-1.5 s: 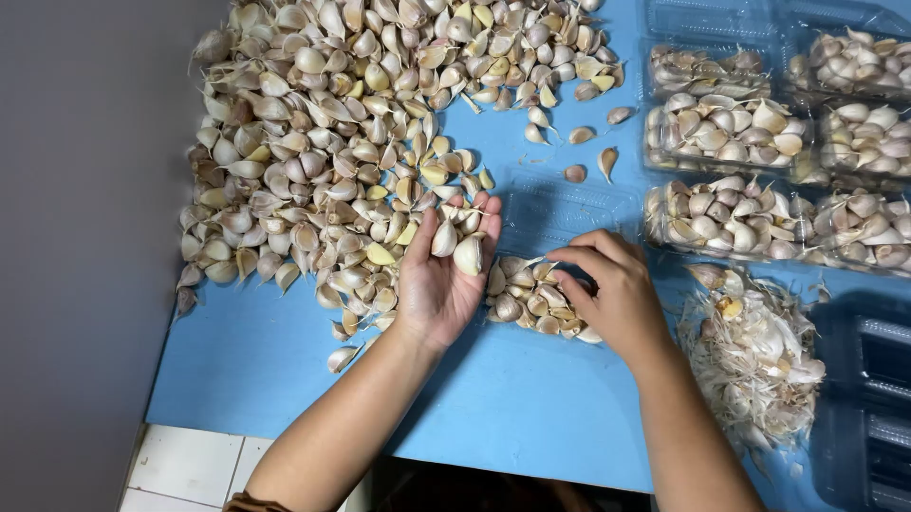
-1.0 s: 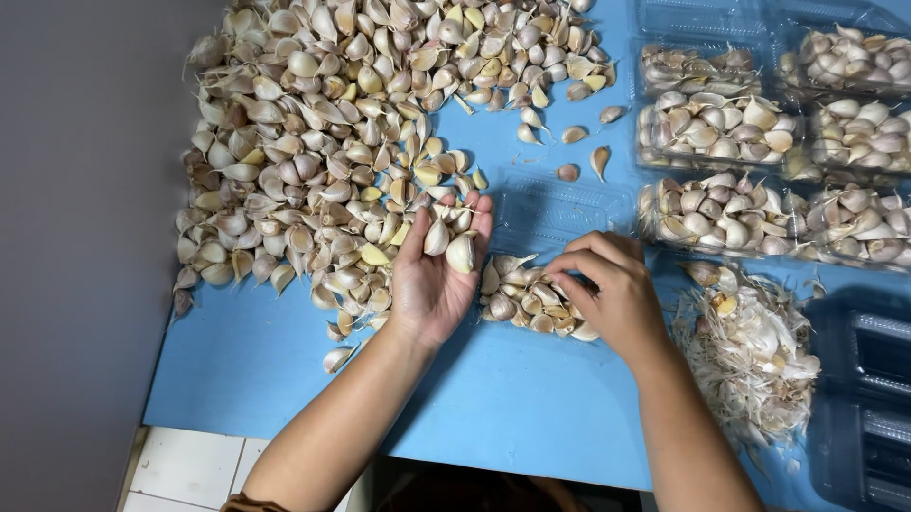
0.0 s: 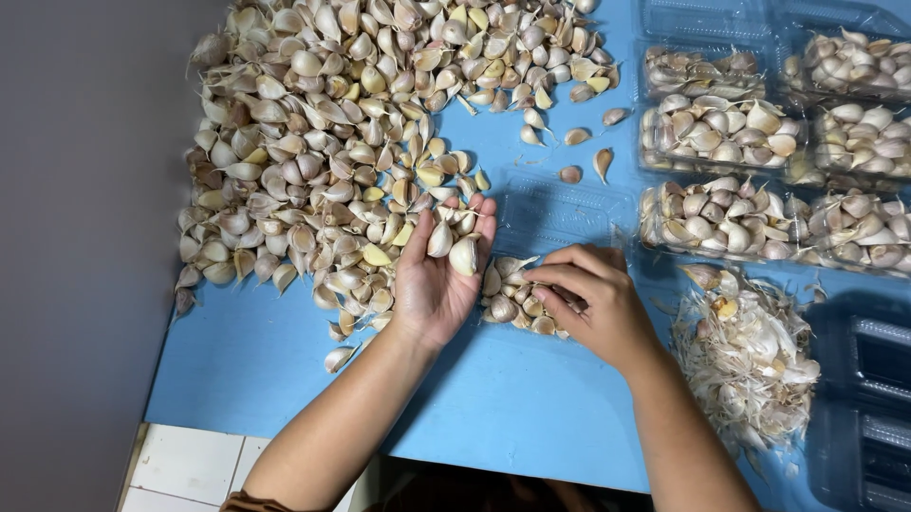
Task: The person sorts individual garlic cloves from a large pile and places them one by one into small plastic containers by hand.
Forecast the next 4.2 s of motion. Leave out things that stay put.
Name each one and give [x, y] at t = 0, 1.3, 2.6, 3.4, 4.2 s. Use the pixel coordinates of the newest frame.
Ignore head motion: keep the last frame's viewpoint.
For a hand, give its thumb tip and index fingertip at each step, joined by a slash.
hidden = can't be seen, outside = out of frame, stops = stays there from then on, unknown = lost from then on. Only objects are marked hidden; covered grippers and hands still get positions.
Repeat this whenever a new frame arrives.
large white garlic clove: [464, 255] [473, 260] [505, 309] [498, 305] [463, 266]
plump pinkish garlic clove: [440, 239] [450, 243] [495, 278] [492, 274] [446, 240]
pointed cream garlic clove: [465, 223] [476, 228] [533, 280] [528, 275] [483, 229]
small beige garlic clove: hidden hidden [531, 261] [541, 256] [542, 278]
left hand: [427, 211]/[457, 202] [439, 216]/[469, 207] [508, 245]/[553, 257] [506, 241]/[541, 258] [450, 210]/[499, 204]
right hand: [535, 287]/[527, 281] [518, 291]/[517, 277] [574, 263]/[563, 257] [554, 267]/[560, 255] [565, 279]/[556, 265]

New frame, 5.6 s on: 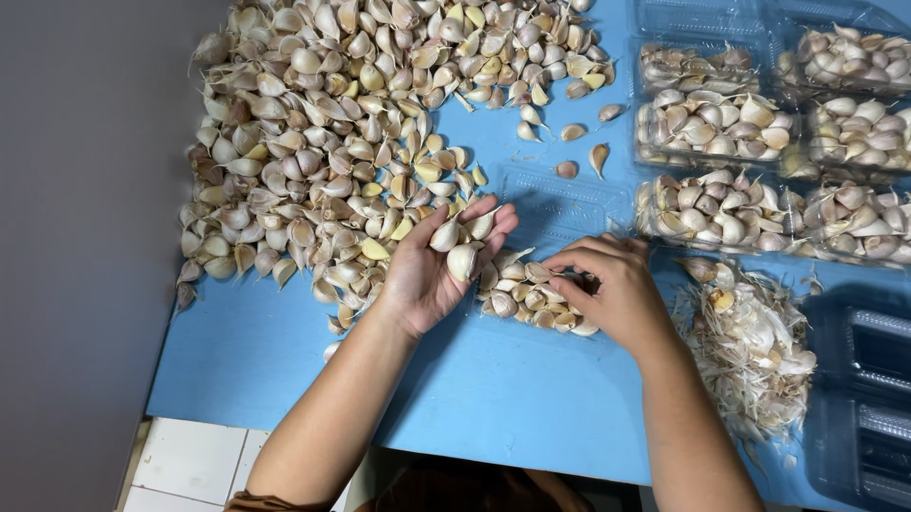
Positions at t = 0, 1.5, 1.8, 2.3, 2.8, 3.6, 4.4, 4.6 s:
large white garlic clove: [461, 262] [462, 261] [463, 261] [465, 264] [473, 264] [537, 270] [555, 280] [576, 265]
plump pinkish garlic clove: [446, 236] [447, 236] [446, 236] [450, 238] [456, 239] [496, 262] [518, 280] [547, 265]
pointed cream garlic clove: [483, 225] [482, 224] [482, 224] [486, 227] [490, 225] [511, 236] [521, 243] [521, 241]
left hand: [449, 205]/[498, 199] [450, 204]/[497, 200] [451, 205]/[496, 200] [453, 208]/[499, 203] [454, 210]/[501, 199] [481, 231]/[516, 208] [504, 252]/[530, 215] [498, 247]/[529, 212]
right hand: [551, 283]/[542, 267] [541, 281]/[535, 272] [570, 269]/[560, 262] [573, 276]/[562, 269] [568, 265]/[560, 257] [533, 288]/[547, 253] [517, 298]/[528, 267] [551, 283]/[550, 252]

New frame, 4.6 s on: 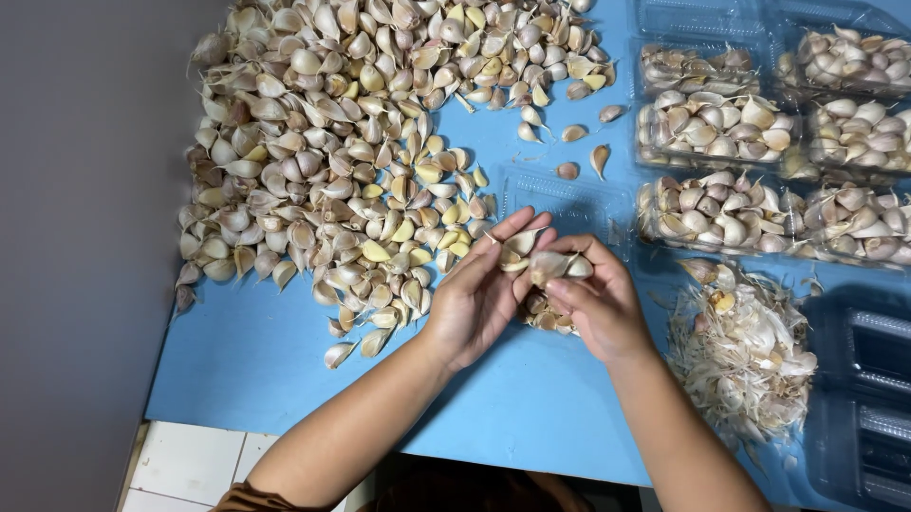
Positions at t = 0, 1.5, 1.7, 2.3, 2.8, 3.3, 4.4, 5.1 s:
large white garlic clove: [576, 266] [621, 263] [607, 267] [601, 275] [584, 298] [585, 296] hidden hidden
plump pinkish garlic clove: [548, 266] [628, 277] [610, 282] hidden hidden hidden hidden hidden
pointed cream garlic clove: [522, 242] [529, 253] [526, 249] [519, 244] [533, 251] [533, 259] [484, 228] [508, 257]
slim tan garlic clove: [512, 262] [512, 274] [516, 271] [510, 266] [523, 276] [529, 286] [539, 276] hidden
left hand: [499, 248]/[530, 213] [523, 286]/[545, 224] [508, 277]/[544, 221] [500, 284]/[536, 218] [517, 298]/[542, 228] [527, 272]/[551, 234] [483, 238]/[492, 212] [504, 257]/[518, 251]
right hand: [552, 284]/[550, 253] [569, 271]/[587, 259] [571, 276]/[576, 263] [576, 274]/[565, 266] [540, 287]/[534, 266] [541, 285]/[535, 274] [556, 269]/[543, 266] [562, 274]/[541, 268]

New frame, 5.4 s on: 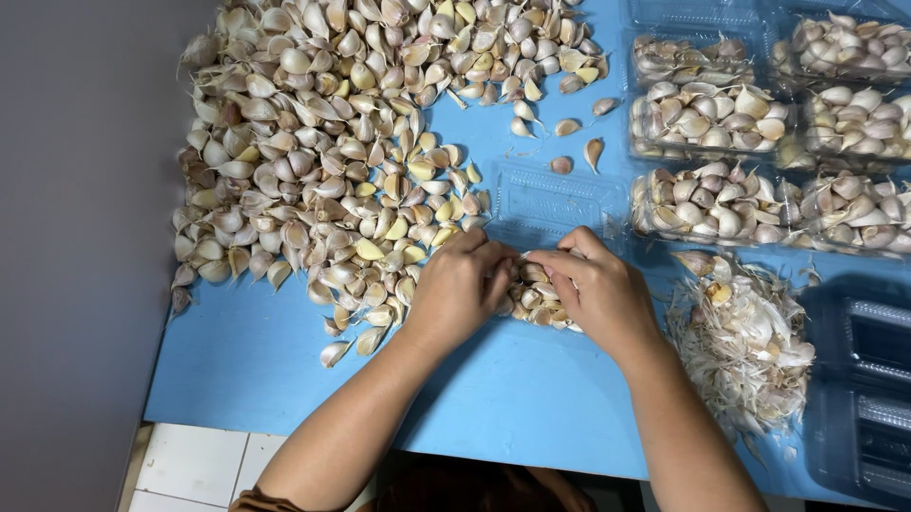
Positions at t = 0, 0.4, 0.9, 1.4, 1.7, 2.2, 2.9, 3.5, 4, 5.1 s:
large white garlic clove: hidden [585, 269] [590, 272] [576, 278] [587, 264] [586, 270] [571, 284] [592, 249] [596, 254] [566, 264]
plump pinkish garlic clove: hidden hidden hidden hidden hidden hidden hidden [603, 271] hidden [534, 266]
left hand: [509, 265]/[512, 259] [508, 273]/[511, 261] [524, 275]/[517, 263] [526, 268]/[524, 262] [520, 263]/[535, 236] [532, 287]/[533, 263] [512, 290]/[522, 268] [517, 285]/[518, 276] [525, 287]/[536, 273] [550, 286]/[549, 241]
right hand: [555, 269]/[531, 260] [564, 267]/[550, 256] [565, 271]/[555, 263] [547, 275]/[536, 268] [552, 261]/[544, 235] [544, 271]/[546, 259] [540, 282]/[531, 278] [594, 247]/[574, 229] [595, 286]/[578, 234] [581, 269]/[546, 246]

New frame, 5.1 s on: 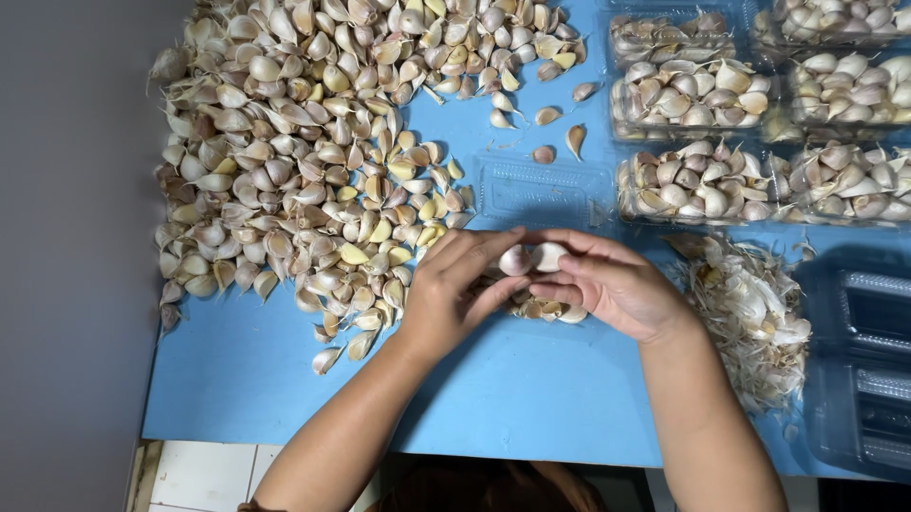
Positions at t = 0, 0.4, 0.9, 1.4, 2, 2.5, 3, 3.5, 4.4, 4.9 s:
plump pinkish garlic clove: [515, 260] [522, 271] [510, 279] [512, 267] hidden hidden hidden hidden hidden hidden
left hand: [530, 281]/[525, 235] [536, 287]/[531, 253] [533, 286]/[517, 270] [532, 277]/[533, 229] [528, 270]/[545, 241] [378, 209]/[369, 179] [349, 200]/[337, 169] [219, 206]/[213, 190] [236, 203]/[228, 191] [245, 203]/[236, 193]
right hand: [564, 260]/[529, 239] [566, 250]/[543, 235] [543, 276]/[542, 235] [541, 269]/[549, 232] [533, 272]/[543, 248] [542, 246]/[540, 232] [460, 273]/[448, 237] [307, 226]/[258, 140] [319, 191]/[298, 160] [322, 148]/[312, 131]

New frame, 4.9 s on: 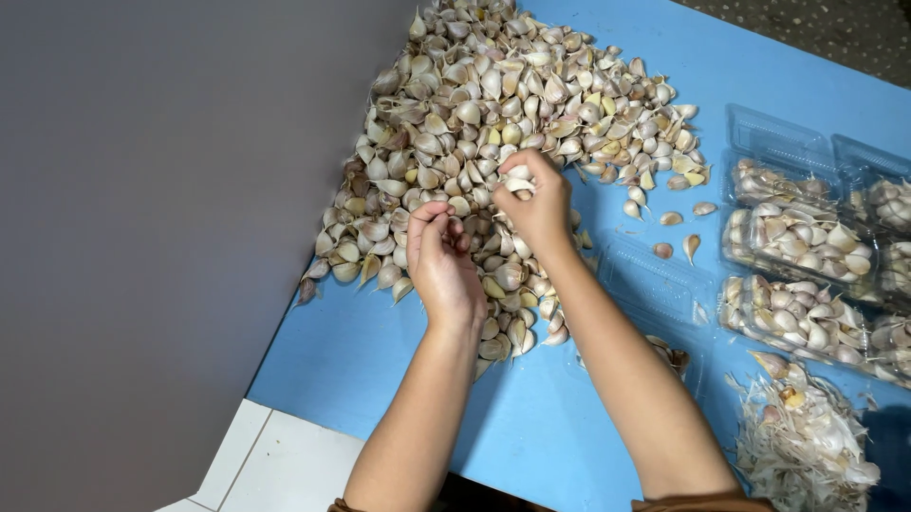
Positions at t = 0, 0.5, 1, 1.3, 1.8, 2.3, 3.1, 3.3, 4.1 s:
handful of garlic cloves: [518, 179] [603, 266] [695, 359] [743, 363] [742, 364] [747, 367] [748, 372] [745, 372] [740, 373]
left hand: [444, 219]/[443, 209] [622, 283]/[611, 236] [715, 366]/[712, 362] [717, 376]/[719, 374] [733, 394]/[717, 398] [727, 408]/[711, 403] [694, 393]/[690, 392] [700, 390]/[684, 388] [679, 400]/[666, 396]
right hand: [499, 191]/[501, 176] [599, 240]/[598, 233] [687, 322]/[672, 328] [731, 352]/[724, 354] [728, 354]/[722, 353] [733, 354]/[726, 354] [741, 350]/[721, 349] [740, 353]/[719, 352] [731, 350]/[711, 347]

